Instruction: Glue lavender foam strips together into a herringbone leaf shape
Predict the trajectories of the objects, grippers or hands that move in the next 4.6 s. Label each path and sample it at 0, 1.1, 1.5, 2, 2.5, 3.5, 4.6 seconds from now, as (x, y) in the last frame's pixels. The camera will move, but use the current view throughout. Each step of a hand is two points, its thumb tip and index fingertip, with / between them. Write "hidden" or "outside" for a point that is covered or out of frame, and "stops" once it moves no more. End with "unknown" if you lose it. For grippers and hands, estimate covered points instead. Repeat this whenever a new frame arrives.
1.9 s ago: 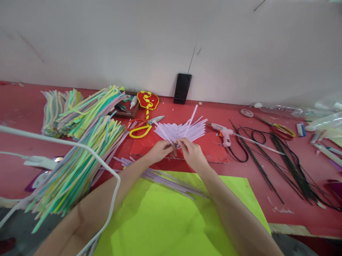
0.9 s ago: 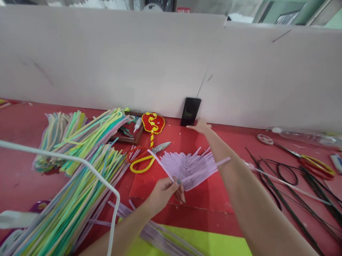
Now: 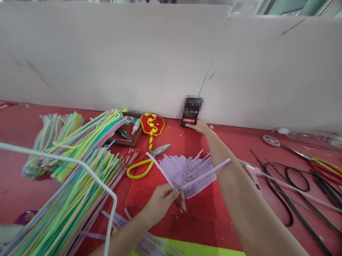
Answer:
bent lavender strip: (179, 191) (176, 186) (174, 189) (185, 198) (186, 197) (186, 196) (188, 204)
left hand: (183, 187)/(182, 199) (180, 187)/(180, 194) (177, 183)/(179, 188) (188, 199)/(184, 206) (182, 195)/(178, 205) (181, 199)/(183, 205) (190, 210)/(184, 212)

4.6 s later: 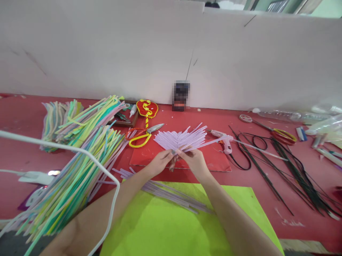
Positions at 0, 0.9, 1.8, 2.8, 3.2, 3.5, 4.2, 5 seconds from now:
bent lavender strip: (176, 153) (177, 152) (175, 152) (174, 151) (175, 151) (177, 151) (182, 149) (183, 148)
left hand: (176, 152)/(174, 161) (178, 153)/(176, 160) (174, 152)/(173, 152) (173, 149)/(172, 156) (174, 150)/(172, 156) (172, 147)/(170, 148) (174, 152)/(173, 150) (171, 147)/(169, 151)
right hand: (177, 150)/(178, 154) (177, 150)/(179, 154) (178, 150)/(179, 152) (179, 150)/(178, 151) (178, 150)/(177, 152) (177, 150)/(178, 153) (188, 144)/(184, 147) (191, 144)/(188, 149)

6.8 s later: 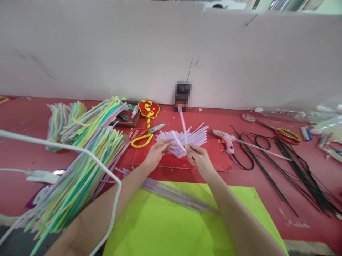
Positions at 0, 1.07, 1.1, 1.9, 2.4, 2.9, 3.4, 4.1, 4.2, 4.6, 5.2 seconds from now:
bent lavender strip: (186, 151) (178, 153) (178, 153) (178, 156) stops
left hand: (169, 142)/(172, 142) (178, 155)/(177, 159) (178, 155)/(177, 159) (175, 156)/(177, 158) (180, 163)/(181, 163) (178, 161)/(177, 162) (177, 161)/(177, 158) (177, 159)/(178, 156) (177, 158)/(178, 156) (177, 156)/(177, 155) (171, 151)/(170, 155)
right hand: (184, 147)/(183, 152) (178, 150)/(181, 155) (178, 150)/(180, 155) (181, 148)/(184, 156) (182, 148)/(186, 156) (190, 154)/(191, 163) (192, 153)/(192, 157) (185, 154)/(177, 150) (185, 154)/(176, 150) (183, 153)/(177, 150) (186, 151)/(182, 152)

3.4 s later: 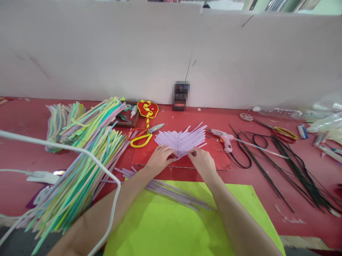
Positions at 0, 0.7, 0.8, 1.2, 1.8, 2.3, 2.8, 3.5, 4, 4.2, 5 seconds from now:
left hand: (176, 160)/(176, 157) (176, 158)/(177, 156) (176, 158)/(177, 156) (176, 155)/(176, 154) (170, 151)/(169, 155) (169, 152)/(168, 155) (173, 154)/(173, 157) (177, 161)/(177, 162) stops
right hand: (191, 152)/(191, 156) (184, 153)/(176, 149) (184, 153)/(175, 149) (181, 152)/(176, 150) (185, 151)/(181, 151) (188, 150)/(184, 150) (182, 158)/(179, 161) (182, 161)/(180, 163) stops

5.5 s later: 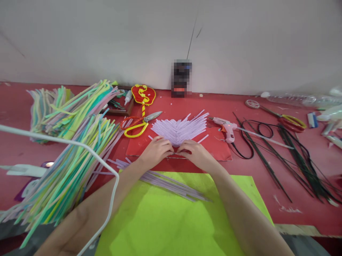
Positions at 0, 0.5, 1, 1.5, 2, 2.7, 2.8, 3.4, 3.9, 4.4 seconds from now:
left hand: (173, 153)/(173, 153) (174, 153)/(173, 153) (174, 152)/(173, 153) (170, 149)/(174, 150) (171, 149)/(174, 148) (166, 145)/(170, 138) (170, 150)/(170, 137) (173, 153)/(168, 137) (167, 147)/(168, 136) (168, 148)/(169, 136)
right hand: (179, 152)/(178, 155) (179, 152)/(178, 155) (180, 152)/(178, 155) (184, 147)/(179, 150) (183, 147)/(178, 148) (179, 146)/(174, 145) (179, 146)/(175, 146) (179, 146)/(175, 146) (178, 146)/(175, 146) (175, 148)/(176, 145)

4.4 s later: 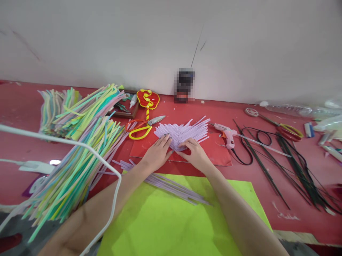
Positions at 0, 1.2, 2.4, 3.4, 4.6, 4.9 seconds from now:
left hand: (171, 151)/(172, 140) (174, 156)/(179, 151) (173, 151)/(176, 149) (173, 149)/(175, 151) (177, 154)/(177, 154) (177, 154)/(178, 155)

